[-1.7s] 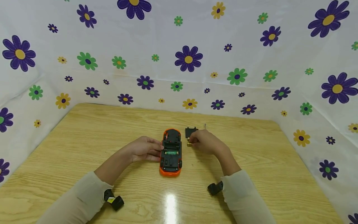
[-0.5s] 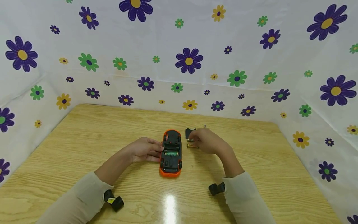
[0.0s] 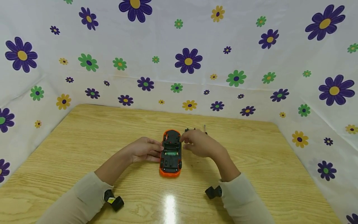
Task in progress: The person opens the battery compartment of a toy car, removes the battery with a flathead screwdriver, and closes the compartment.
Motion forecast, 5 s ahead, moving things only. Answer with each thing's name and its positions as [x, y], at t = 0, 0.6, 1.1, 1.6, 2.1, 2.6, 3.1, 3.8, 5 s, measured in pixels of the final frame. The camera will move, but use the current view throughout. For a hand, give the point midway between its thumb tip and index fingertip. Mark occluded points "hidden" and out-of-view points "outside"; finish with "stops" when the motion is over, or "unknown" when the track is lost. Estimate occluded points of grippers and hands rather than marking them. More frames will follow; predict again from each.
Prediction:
green and gold AA battery: [172, 154] [171, 154] [170, 153] [171, 153] [178, 143] [188, 141] [192, 149] [192, 153] [192, 149]
right hand: [182, 144] [174, 151] [171, 153] [172, 152] [180, 142] [189, 140] [192, 148] [192, 152] [193, 149]

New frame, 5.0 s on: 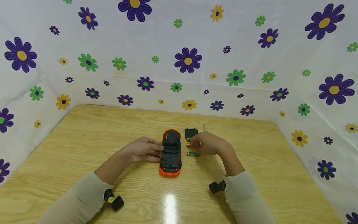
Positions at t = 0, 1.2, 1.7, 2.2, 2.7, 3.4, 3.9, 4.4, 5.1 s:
black plastic battery cover: [191, 133] [191, 133] [191, 133] [191, 133] [189, 129] [190, 126] [189, 131] [186, 135] [177, 143]
right hand: [193, 148] [195, 126] [194, 127] [195, 128] [195, 125] [196, 121] [195, 125] [193, 128] [184, 136]

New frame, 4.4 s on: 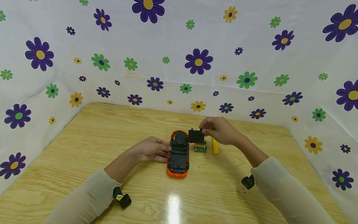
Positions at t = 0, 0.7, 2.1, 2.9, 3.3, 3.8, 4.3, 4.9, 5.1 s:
black plastic battery cover: [196, 136] [187, 144] [180, 149] stops
right hand: [202, 130] [193, 137] [185, 140] [185, 141] [185, 141] [185, 143] [184, 144] [183, 147] [183, 147]

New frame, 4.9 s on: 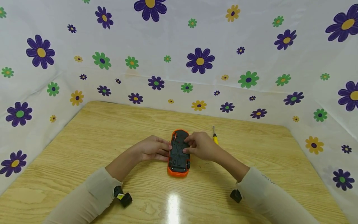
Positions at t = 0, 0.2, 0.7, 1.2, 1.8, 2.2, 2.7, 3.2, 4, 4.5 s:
left hand: [173, 146] [173, 146] [173, 145] [174, 145] [173, 143] [172, 143] [171, 141] [175, 138] [179, 139] [180, 140]
right hand: [184, 146] [184, 146] [184, 146] [184, 146] [183, 145] [179, 145] [178, 143] [179, 143] [184, 142] [183, 138]

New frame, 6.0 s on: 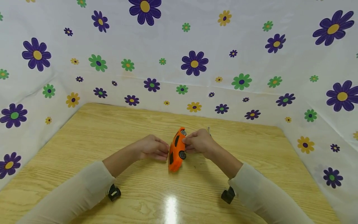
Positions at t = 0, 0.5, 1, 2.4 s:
right hand: [184, 140] [188, 142] [187, 143] [184, 149]

